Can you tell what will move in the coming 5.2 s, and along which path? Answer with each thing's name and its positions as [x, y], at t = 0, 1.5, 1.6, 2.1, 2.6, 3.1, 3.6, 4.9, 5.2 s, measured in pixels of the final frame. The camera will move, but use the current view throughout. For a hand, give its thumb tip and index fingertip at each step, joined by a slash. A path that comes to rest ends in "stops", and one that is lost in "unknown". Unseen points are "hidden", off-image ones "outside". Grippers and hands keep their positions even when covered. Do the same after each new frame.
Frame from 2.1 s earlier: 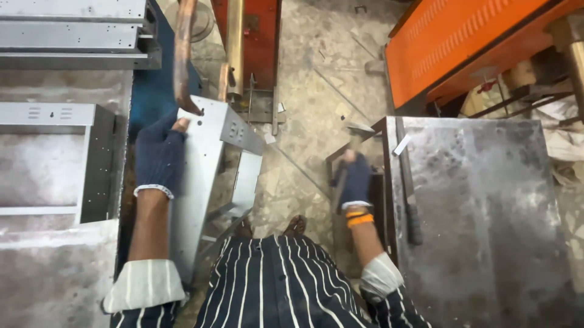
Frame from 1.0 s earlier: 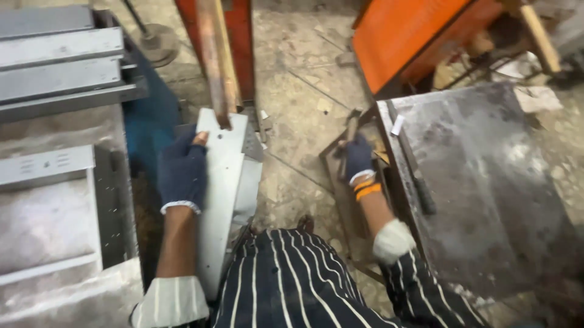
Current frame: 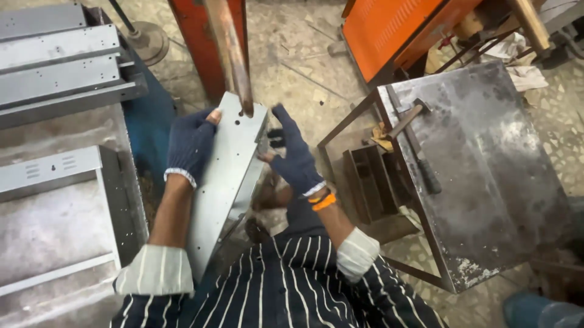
grey sheet-metal frame: [228, 182] [184, 182] [183, 184] [192, 191] [224, 206] [331, 189] [498, 204] outside outside
left hand: [218, 113]/[216, 111] [212, 118]/[208, 120] [213, 120]/[207, 123] [214, 119]/[207, 136] [258, 150]/[252, 161] [366, 146]/[351, 154] [426, 108]/[426, 94] [483, 133]/[474, 125] [460, 129]/[455, 126]
right hand: [261, 158]/[277, 113] [265, 170]/[261, 132] [266, 170]/[259, 132] [273, 177]/[262, 134] [287, 196]/[286, 178] [356, 223]/[361, 219] [498, 180]/[523, 188] [578, 106]/outside [558, 101]/[577, 82]

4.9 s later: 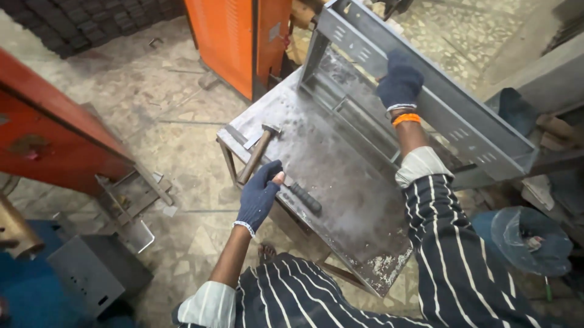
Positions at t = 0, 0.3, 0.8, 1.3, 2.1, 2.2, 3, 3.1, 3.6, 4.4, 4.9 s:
grey sheet-metal frame: [401, 105] [299, 165] stops
grey sheet-metal frame: outside outside outside outside outside outside outside outside [171, 309] outside outside
small flat metal strip: hidden hidden hidden [180, 190] outside outside [162, 271] [173, 276] [162, 250] outside outside
left hand: [281, 175]/[277, 164] [262, 180]/[261, 173] [203, 227]/[206, 220] [142, 261]/[141, 253] outside outside [147, 318]/[143, 309] [150, 322]/[143, 295] [178, 302]/[182, 290] outside outside
right hand: [378, 76]/[390, 54] [338, 99]/[338, 76] [242, 146]/[244, 146] [190, 186]/[184, 179] outside outside [149, 277]/[148, 284] [158, 261]/[145, 282] [147, 255]/[157, 268] outside outside

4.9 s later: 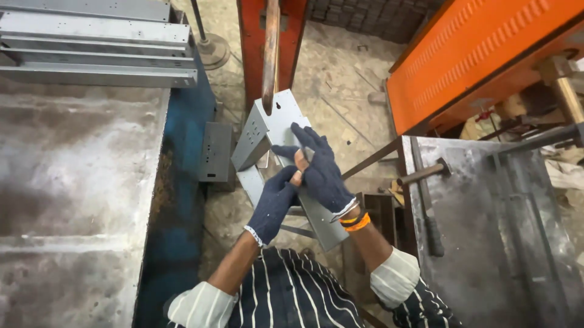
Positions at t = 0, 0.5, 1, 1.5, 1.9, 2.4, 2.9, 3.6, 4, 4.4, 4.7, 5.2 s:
grey sheet-metal frame: [290, 173] [281, 168] [281, 169] [286, 170] [284, 169] [284, 171] [283, 170] [282, 171] [283, 173] [295, 171] [304, 175] [300, 174]
small flat metal strip: [306, 157] [268, 164] [237, 107] hidden hidden hidden hidden [253, 110] [250, 113] [246, 115] [246, 121] [245, 121]
left hand: [298, 175]/[307, 177] [266, 174]/[278, 179] [234, 114]/[234, 100] [255, 112]/[262, 104] [252, 114]/[261, 96] [273, 122]/[263, 100] [271, 120]/[265, 100] [267, 120]/[236, 77] [256, 115]/[255, 88] [260, 115]/[268, 102] [260, 117]/[264, 109] [256, 118]/[264, 109]
right hand: [299, 150]/[286, 142] [267, 163]/[298, 112] [277, 167]/[299, 109] [268, 154]/[291, 103] [272, 154]/[294, 103] [268, 152]/[290, 102] [269, 151]/[288, 108] [271, 153]/[287, 107] [272, 156]/[285, 104] [273, 159]/[288, 107] [275, 160]/[288, 109] [274, 162]/[287, 111]

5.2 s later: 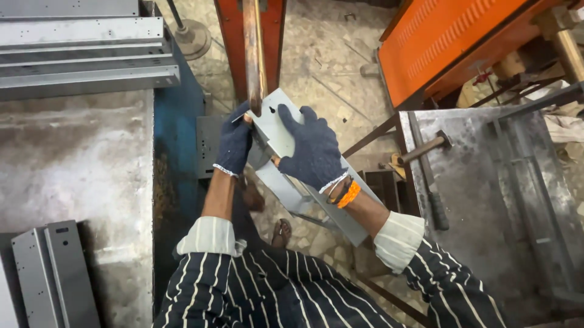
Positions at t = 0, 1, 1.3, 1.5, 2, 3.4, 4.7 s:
grey sheet-metal frame: [303, 169] [302, 171] [302, 168] [299, 170] [338, 201] [491, 217] [447, 201]
small flat metal strip: [238, 118] [240, 117] [238, 116] [249, 124] [285, 149] [435, 132] [408, 163]
left hand: [249, 114]/[256, 103] [252, 110]/[257, 101] [248, 110]/[256, 101] [241, 124]/[244, 102] [292, 149]/[297, 136] [423, 142]/[435, 119] [414, 184]/[411, 172]
right hand: [276, 160]/[282, 106] [275, 155]/[283, 103] [277, 158]/[282, 105] [275, 161]/[282, 107] [314, 196]/[332, 144] [479, 213]/[527, 174] [491, 182]/[503, 155]

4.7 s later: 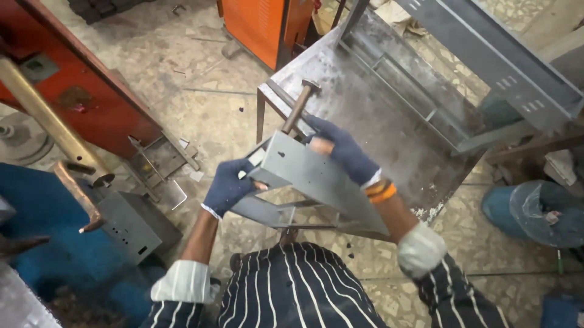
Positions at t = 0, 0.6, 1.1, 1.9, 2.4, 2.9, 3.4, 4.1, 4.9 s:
grey sheet-metal frame: [297, 187] [265, 180] [280, 174] [308, 150] [310, 150] [302, 151] [306, 151] [291, 149] [275, 164]
wooden-handled hammer: [298, 108] [306, 104] [334, 72] [315, 152] [309, 172] [300, 161] [305, 175] [292, 163] [351, 106]
small flat metal strip: [246, 170] [232, 171] [233, 163] [255, 149] [253, 152] [250, 150] [255, 158] [246, 153] hidden
left hand: [265, 186]/[256, 177] [259, 180]/[241, 174] [259, 170]/[249, 166] [282, 149]/[271, 147] [281, 151]/[267, 154] [279, 150]/[265, 151] [283, 158]/[273, 152] [273, 155]/[262, 158] [255, 187]/[242, 180]
right hand: [310, 152]/[311, 113] [286, 120]/[296, 116] [344, 87]/[329, 72] [313, 161]/[321, 145] [310, 175]/[302, 163] [301, 165]/[303, 146] [316, 178]/[302, 158] [296, 165]/[295, 157] [343, 103]/[339, 90]

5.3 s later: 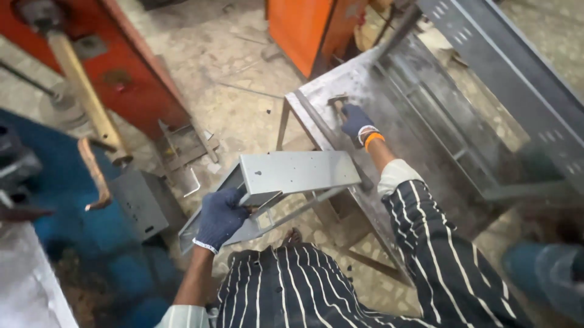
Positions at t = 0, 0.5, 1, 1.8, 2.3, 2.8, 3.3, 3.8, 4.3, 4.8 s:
grey sheet-metal frame: [269, 196] [266, 210] [191, 244] [148, 247] [147, 251] [163, 245] [150, 251] [149, 250] [155, 248] [163, 240]
small flat metal strip: hidden hidden [79, 242] [44, 211] [53, 217] [61, 223] [56, 225] [56, 223] [51, 218] [71, 208]
left hand: [251, 208]/[242, 199] [223, 238]/[213, 221] [111, 258]/[109, 243] [38, 233]/[36, 219] [51, 228]/[48, 206] [78, 215]/[69, 203] [64, 221]/[60, 203] [65, 217]/[68, 197] [64, 211]/[71, 199] [79, 201]/[85, 192]
right hand: [343, 122]/[341, 108] [256, 201]/[250, 186] [156, 233]/[162, 225] [132, 213]/[153, 211] [136, 215]/[149, 208] [140, 214]/[152, 208] [131, 219]/[146, 210] [123, 221]/[140, 212] [121, 218]/[142, 212] [128, 212]/[143, 204]

